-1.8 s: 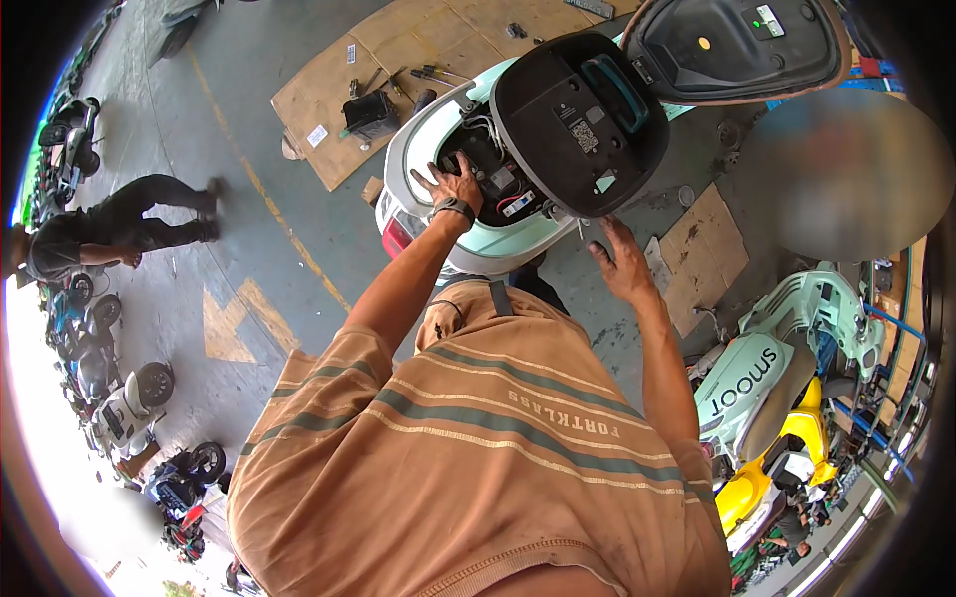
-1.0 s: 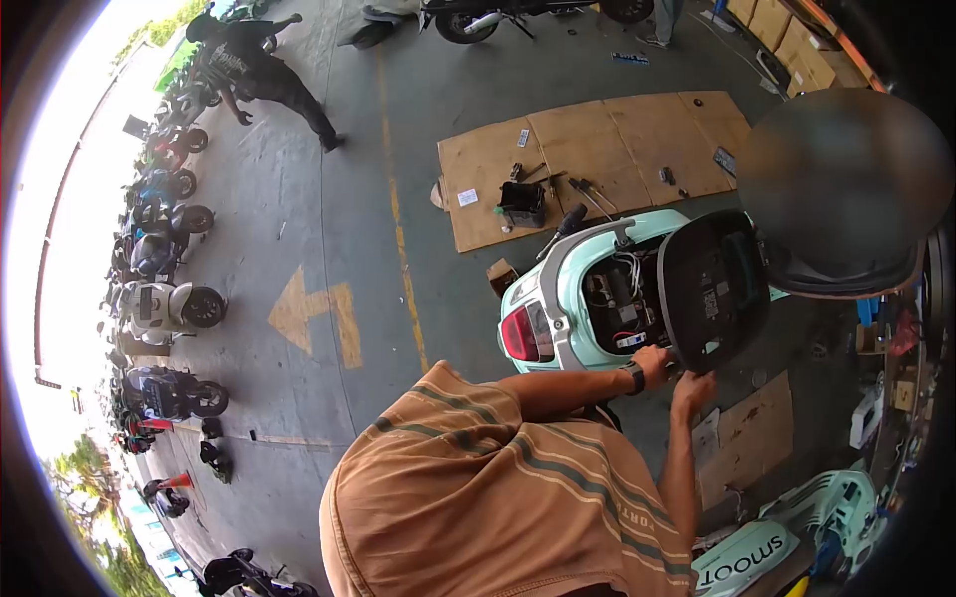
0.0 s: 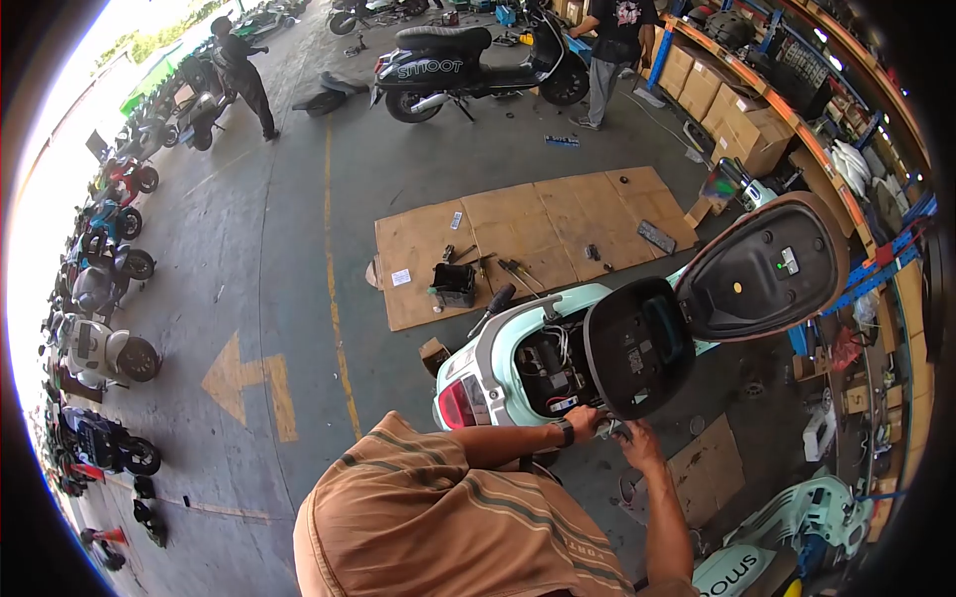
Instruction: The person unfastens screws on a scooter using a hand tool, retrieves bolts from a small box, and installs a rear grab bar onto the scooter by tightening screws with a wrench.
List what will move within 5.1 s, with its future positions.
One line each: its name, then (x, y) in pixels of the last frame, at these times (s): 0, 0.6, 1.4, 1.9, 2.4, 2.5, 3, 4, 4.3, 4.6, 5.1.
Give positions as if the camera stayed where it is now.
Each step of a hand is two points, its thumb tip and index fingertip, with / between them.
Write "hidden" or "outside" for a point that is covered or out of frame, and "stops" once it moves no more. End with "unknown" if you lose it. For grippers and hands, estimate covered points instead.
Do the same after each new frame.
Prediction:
right hand: (614, 435)/(623, 416) (624, 419)/(636, 410) (616, 434)/(621, 416) (618, 413)/(624, 418) (618, 424)/(631, 408) (615, 426)/(627, 415) (618, 436)/(623, 415) (620, 426)/(630, 415) (607, 419)/(611, 427) (616, 440)/(624, 417) (620, 413)/(624, 420)

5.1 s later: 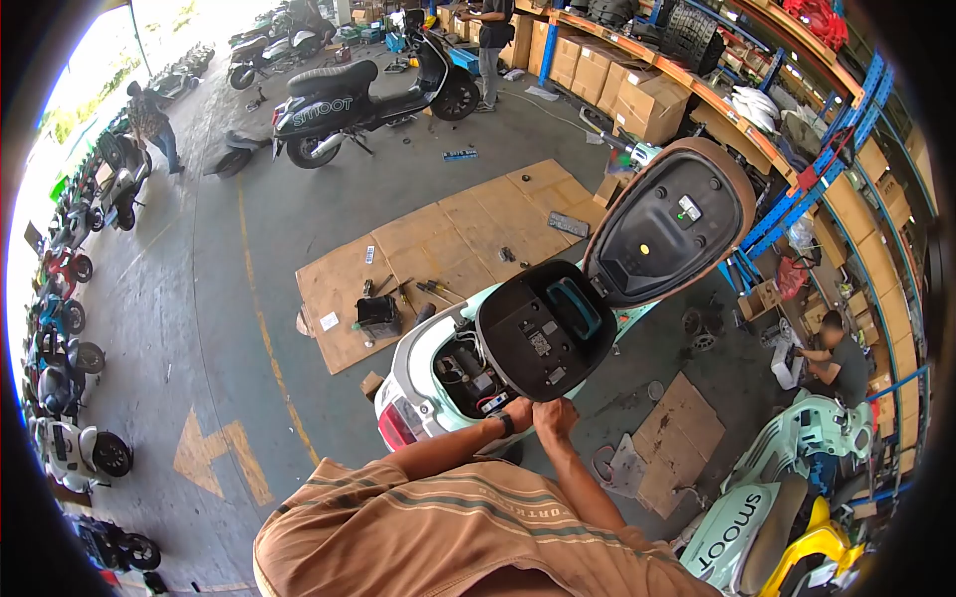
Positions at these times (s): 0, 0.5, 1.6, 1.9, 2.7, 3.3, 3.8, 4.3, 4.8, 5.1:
left hand: (546, 411)/(551, 397) (543, 412)/(548, 402) (541, 409)/(546, 398) (543, 409)/(547, 399) (540, 411)/(540, 405) (543, 413)/(548, 404) (540, 404)/(547, 397) (541, 408)/(546, 400) (542, 417)/(532, 403) (550, 414)/(529, 416)
right hand: (543, 397)/(550, 403) (549, 411)/(554, 395) (540, 397)/(548, 398) (546, 407)/(552, 390) (542, 410)/(550, 403) (533, 396)/(547, 397) (541, 403)/(539, 382) (541, 407)/(546, 394) (552, 403)/(543, 413) (551, 410)/(536, 418)

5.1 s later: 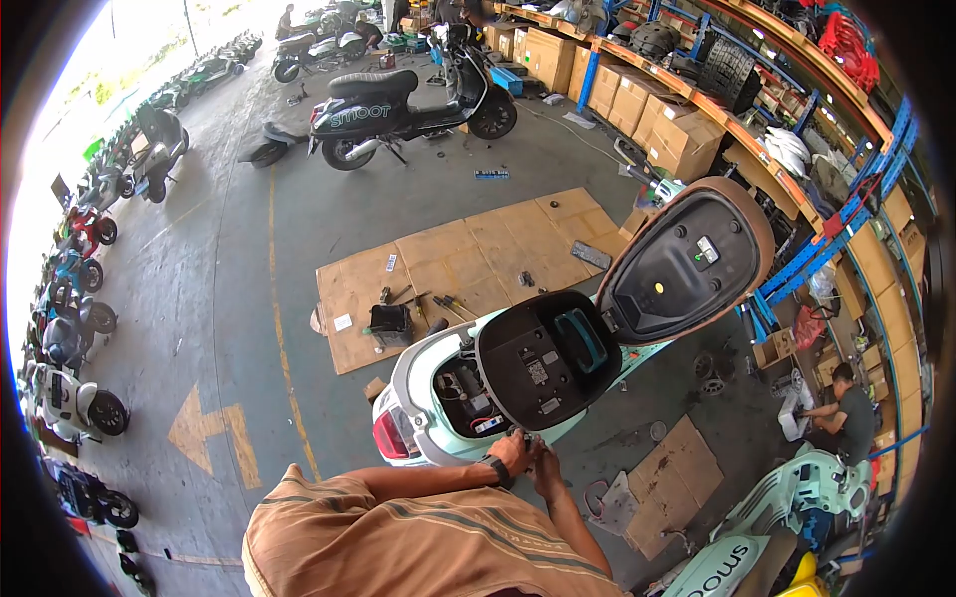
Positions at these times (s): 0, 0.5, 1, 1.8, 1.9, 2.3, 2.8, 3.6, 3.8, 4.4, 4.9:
metal wrench with dark handle: (530, 446) (524, 454) (520, 444) (555, 479) (564, 485) (582, 474) (589, 504) (605, 470) hidden hidden hidden
left hand: (539, 443)/(519, 442) (523, 444)/(520, 437) (517, 429)/(521, 427) (542, 439)/(545, 432) (539, 440)/(545, 430) (522, 446)/(534, 442) (535, 453)/(528, 435) (545, 430)/(546, 430) (549, 438)/(551, 432) (527, 456)/(541, 445) (530, 446)/(524, 425)
right hand: (541, 439)/(526, 445) (530, 433)/(520, 439) (531, 426)/(521, 434) (555, 466)/(550, 473) (563, 471)/(560, 477) (572, 475)/(574, 478) (584, 500)/(583, 502) (598, 471)/(601, 474) (594, 493)/(596, 498) (599, 486)/(597, 491) (599, 514)/(601, 519)

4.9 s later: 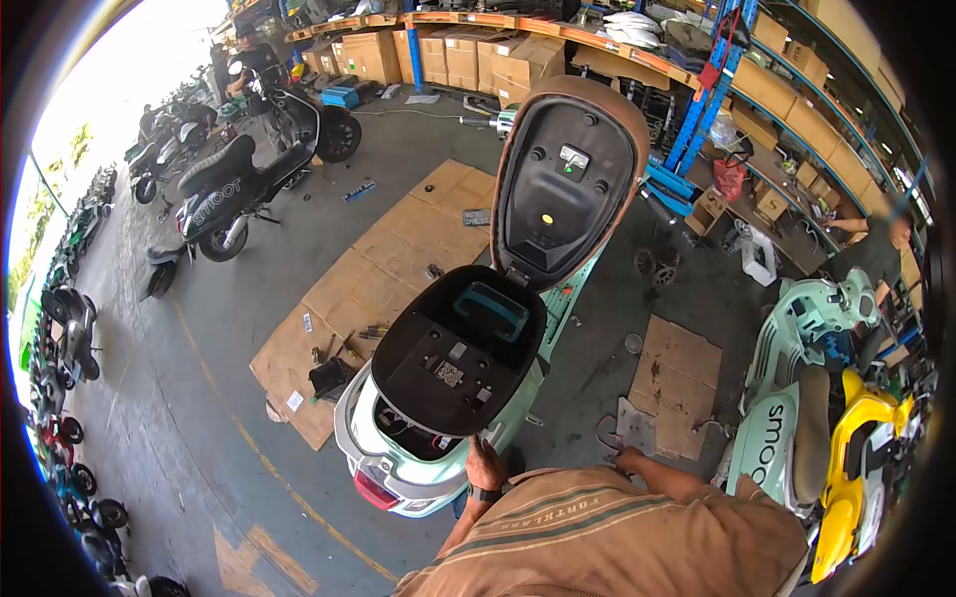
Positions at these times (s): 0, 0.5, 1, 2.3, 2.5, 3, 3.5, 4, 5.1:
metal wrench with dark handle: hidden (589, 418) hidden hidden hidden hidden hidden (563, 441) (477, 448)
left hand: (489, 444)/(471, 427) (481, 419)/(482, 420) (496, 436)/(496, 427) (483, 444)/(474, 433) (470, 433)/(471, 423) (480, 413)/(488, 404) (488, 437)/(489, 418) (487, 440)/(489, 428) (453, 459)/(454, 441)
right hand: (608, 461)/(615, 464) (584, 424)/(592, 424) (614, 470)/(619, 477) (599, 446)/(602, 448) (594, 435)/(600, 434) (607, 462)/(609, 466) (600, 472)/(601, 475) (554, 441)/(559, 441) (470, 443)/(490, 445)

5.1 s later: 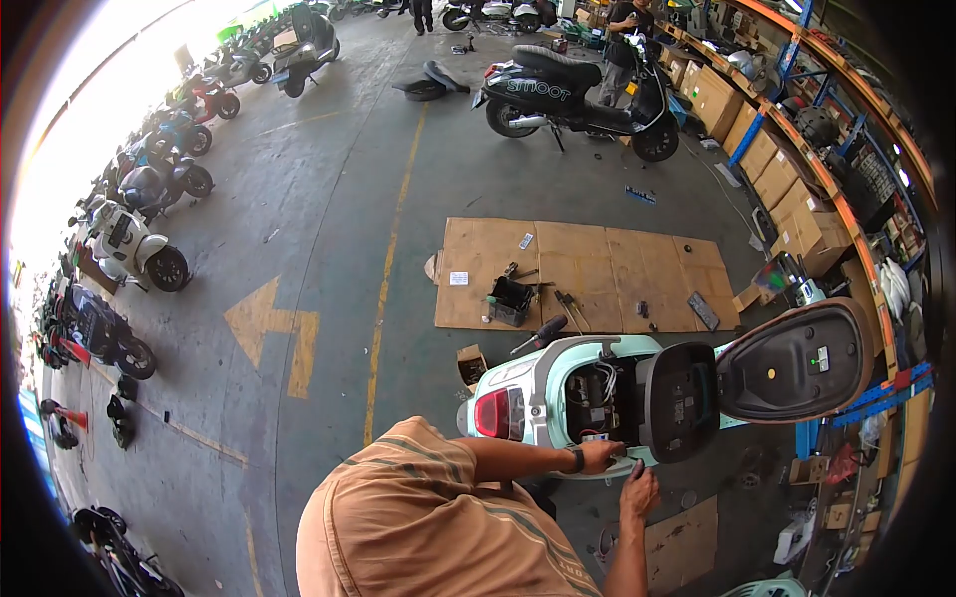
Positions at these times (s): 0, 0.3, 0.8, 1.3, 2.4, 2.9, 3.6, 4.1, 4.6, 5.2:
metal wrench with dark handle: (638, 470) (637, 469) (641, 462) hidden (640, 472) (636, 464) (630, 454) (628, 456) (567, 448) (626, 357)
left hand: (610, 461)/(624, 451) (527, 442)/(537, 437) (340, 496)/(342, 496) (294, 405)/(301, 402) (403, 375)/(404, 372) (448, 376)/(452, 375) (385, 329)/(392, 333) (344, 314)/(347, 316) (423, 307)/(424, 312) (581, 348)/(571, 345)
right hand: (641, 464)/(644, 476) (642, 462)/(643, 478) (645, 456)/(637, 473) (653, 457)/(649, 459) (635, 472)/(640, 458) (621, 465)/(634, 457) (630, 457)/(645, 465) (632, 466)/(638, 470) (569, 455)/(571, 455) (627, 362)/(632, 367)

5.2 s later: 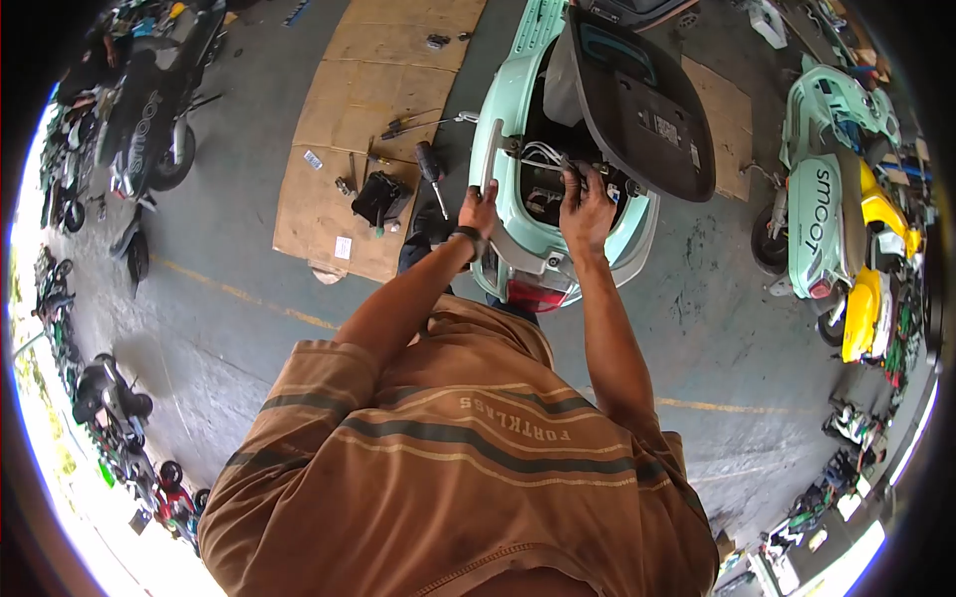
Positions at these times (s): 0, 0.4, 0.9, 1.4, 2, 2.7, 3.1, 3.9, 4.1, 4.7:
metal wrench with dark handle: (559, 167) (514, 123) (489, 116) (524, 130) (521, 120) (504, 126) (499, 119) (526, 132) (532, 127) (524, 127)
left hand: (494, 187)/(481, 189) (494, 181)/(482, 194) (471, 131)/(465, 119) (481, 144)/(484, 125) (510, 135)/(519, 129) (521, 134)/(525, 128) (515, 136)/(517, 134) (484, 140)/(485, 127) (516, 138)/(520, 121) (520, 138)/(522, 129)
right hand: (568, 171)/(578, 165) (528, 122)/(536, 117) (493, 114)/(515, 117) (546, 107)/(554, 131) (528, 121)/(540, 104) (509, 131)/(521, 112) (499, 117)/(511, 107) (551, 113)/(545, 137) (544, 106)/(550, 127) (531, 128)/(542, 114)

